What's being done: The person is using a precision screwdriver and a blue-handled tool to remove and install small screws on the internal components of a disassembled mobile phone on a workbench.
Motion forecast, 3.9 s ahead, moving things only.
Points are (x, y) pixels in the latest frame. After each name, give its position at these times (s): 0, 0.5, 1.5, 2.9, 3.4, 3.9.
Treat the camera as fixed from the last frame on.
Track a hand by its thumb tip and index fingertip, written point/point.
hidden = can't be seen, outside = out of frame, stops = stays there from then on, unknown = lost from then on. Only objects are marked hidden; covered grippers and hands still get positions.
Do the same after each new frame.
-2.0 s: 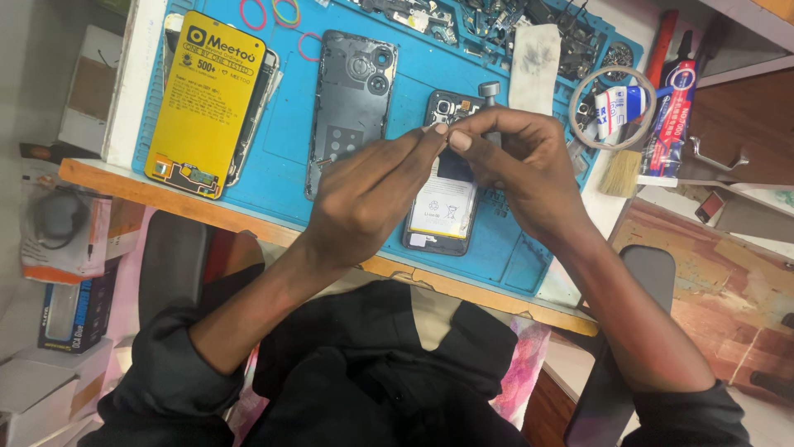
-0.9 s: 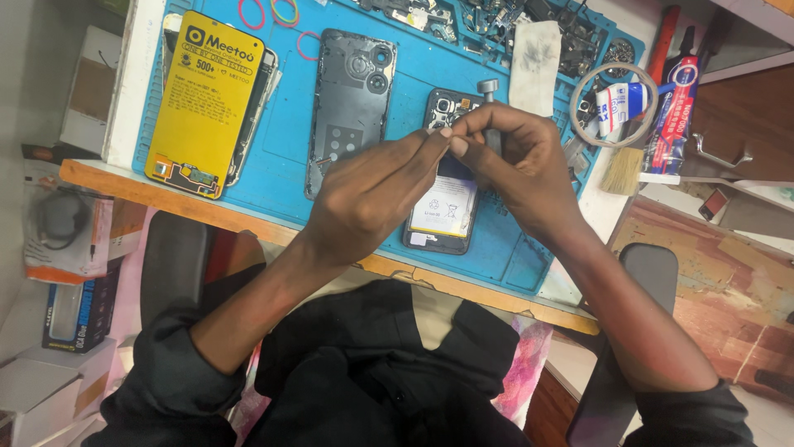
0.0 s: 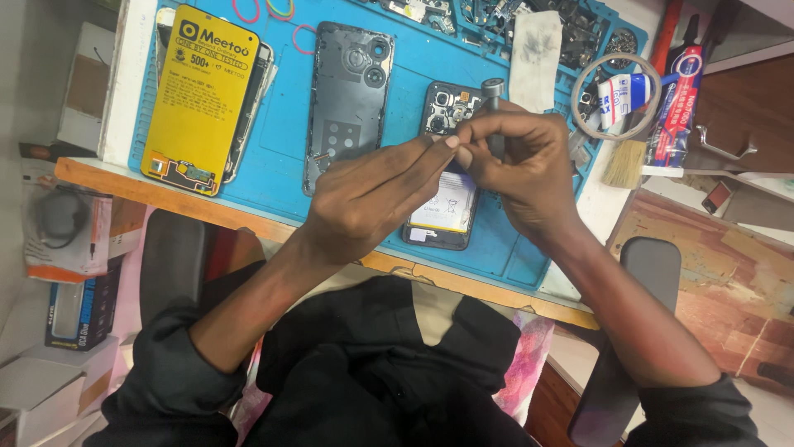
silver precision screwdriver: (494, 102) (497, 112) (520, 98) (507, 108) (533, 67) (517, 70)
left hand: (440, 176)/(444, 142) (438, 176)/(439, 145) (411, 136)/(424, 130) (418, 142)/(430, 141) (425, 144)/(429, 128) (424, 140)/(430, 132)
right hand: (459, 154)/(457, 144) (455, 153)/(450, 141) (494, 98)/(534, 11) (503, 113)/(572, 41) (520, 69)/outside (504, 76)/outside

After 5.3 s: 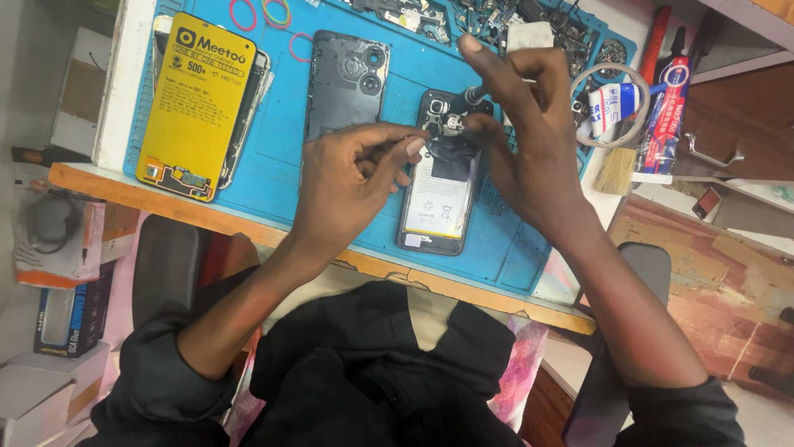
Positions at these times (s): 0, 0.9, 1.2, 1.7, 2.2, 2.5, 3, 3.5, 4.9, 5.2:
silver precision screwdriver: (469, 98) (480, 114) (486, 109) (483, 111) (570, 56) (553, 58) (556, 53) (526, 64) (523, 69) (519, 73)
left hand: (419, 144)/(424, 133) (425, 155)/(427, 144) (428, 158)/(430, 144) (428, 160)/(430, 146) (410, 141)/(421, 128) (421, 153)/(423, 141) (419, 147)/(422, 141) (427, 163)/(428, 151) (433, 173)/(428, 164) (433, 174)/(428, 165)
right hand: (469, 120)/(474, 58) (460, 134)/(543, 36) (465, 128)/(548, 32) (463, 125)/(545, 26) (551, 70)/(649, 1) (531, 73)/(623, 11) (530, 66)/(629, 6) (505, 76)/(592, 1) (495, 83)/(579, 15) (490, 82)/(574, 19)

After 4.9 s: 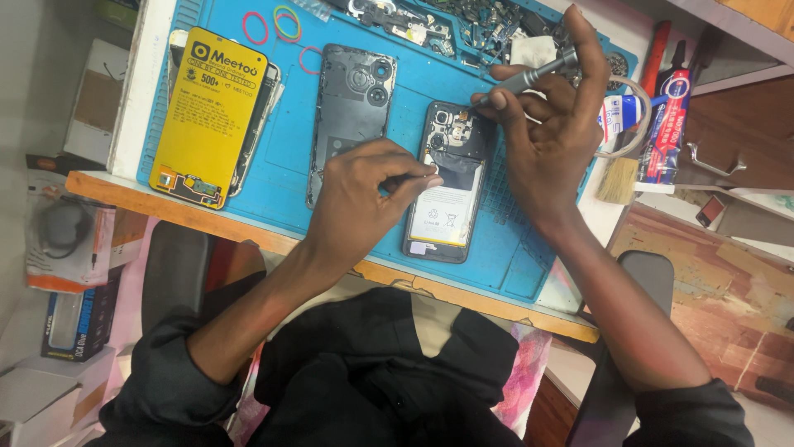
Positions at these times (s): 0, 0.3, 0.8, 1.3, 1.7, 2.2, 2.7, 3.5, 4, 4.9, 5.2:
silver precision screwdriver: (524, 81) (519, 84) (492, 92) (494, 99) (512, 98) (530, 83) (467, 99) (475, 104) (464, 106) (515, 60) (515, 69)
left hand: (436, 181)/(431, 172) (436, 183)/(431, 173) (440, 180)/(433, 171) (450, 174)/(449, 167) (470, 168)/(464, 155) (463, 166)/(460, 150) (424, 148)/(417, 143) (426, 147)/(427, 135) (427, 144)/(423, 134) (440, 275)/(462, 79) (446, 271)/(437, 69)
right hand: (497, 94)/(577, 29) (491, 93)/(572, 33) (490, 109)/(504, 49) (499, 125)/(494, 57) (516, 109)/(528, 38) (517, 108)/(554, 28) (458, 117)/(523, 21) (471, 123)/(531, 32) (460, 127)/(517, 34) (498, 75)/outside (487, 94)/(563, 10)

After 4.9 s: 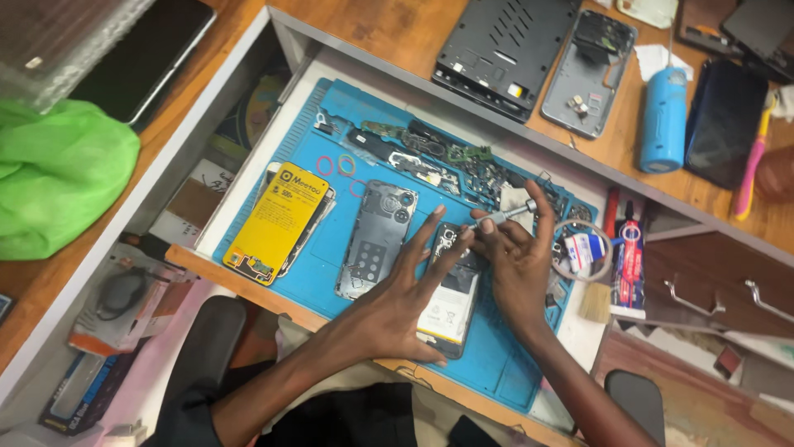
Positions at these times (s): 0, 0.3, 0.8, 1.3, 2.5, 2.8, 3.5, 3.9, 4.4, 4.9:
silver precision screwdriver: (499, 217) (499, 223) (484, 232) (469, 231) (462, 218) (444, 228) (392, 228) (393, 226) (410, 198) (410, 197)
left hand: (445, 372)/(463, 229) (450, 370)/(448, 222) (454, 375)/(448, 225) (453, 377)/(450, 226) (353, 225)/(308, 183) (312, 184)/(330, 174) (328, 181)/(346, 177) (330, 182)/(347, 179) (372, 230)/(348, 229) (373, 271)/(353, 263)
right hand: (487, 226)/(529, 185) (481, 237)/(526, 192) (469, 246)/(508, 204) (475, 244)/(471, 204) (472, 232)/(464, 194) (443, 235)/(473, 185) (392, 237)/(410, 181) (391, 237)/(409, 179) (407, 205)/(438, 156) (407, 204)/(438, 156)

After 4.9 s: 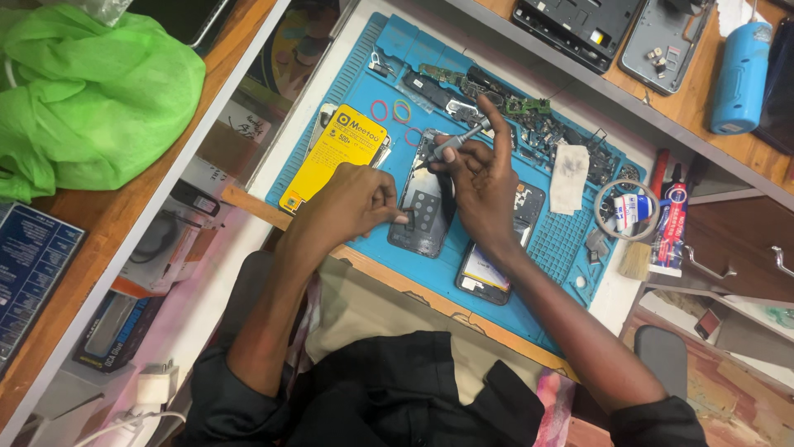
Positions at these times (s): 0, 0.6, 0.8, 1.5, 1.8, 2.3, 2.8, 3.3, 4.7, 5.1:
silver precision screwdriver: (452, 145) (450, 145) (446, 148) (511, 190) (513, 213) (515, 217) (518, 219) (549, 230) (563, 214) (557, 261)
opened phone with exposed white battery: (511, 238) (511, 238) (511, 238) (511, 238) (511, 238) (511, 238) (511, 238) (511, 238) (516, 215) (517, 217)
left hand: (406, 221)/(385, 212) (402, 205)/(392, 202) (388, 188)/(388, 191) (462, 233)/(458, 199) (462, 244)/(466, 222) (459, 238)/(467, 227) (459, 242)/(470, 229) (451, 239)/(461, 238) (472, 233)/(468, 235) (479, 276)/(494, 264)
right hand: (449, 152)/(486, 101) (446, 153)/(482, 104) (443, 156)/(475, 104) (510, 198)/(544, 152) (509, 220)/(546, 177) (511, 222)/(553, 183) (513, 226)/(555, 186) (545, 235)/(564, 194) (565, 217)/(592, 185) (536, 266)/(595, 227)

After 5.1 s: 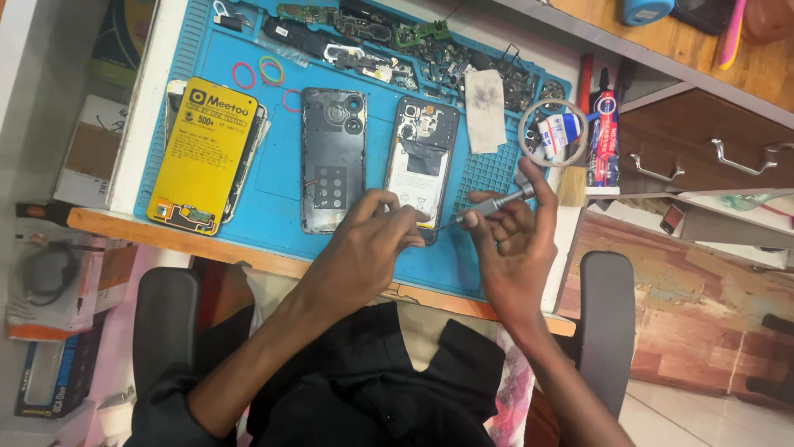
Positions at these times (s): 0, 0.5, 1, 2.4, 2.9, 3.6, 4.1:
left hand: (408, 238)/(420, 222) (404, 238)/(419, 218) (408, 241)/(425, 215) (425, 257)/(421, 243) stops
right hand: (469, 215)/(524, 160) (464, 213)/(510, 163) (463, 213)/(510, 163) (455, 198)/(499, 160) (454, 198)/(498, 162) (462, 198)/(505, 161) (461, 199)/(507, 161)

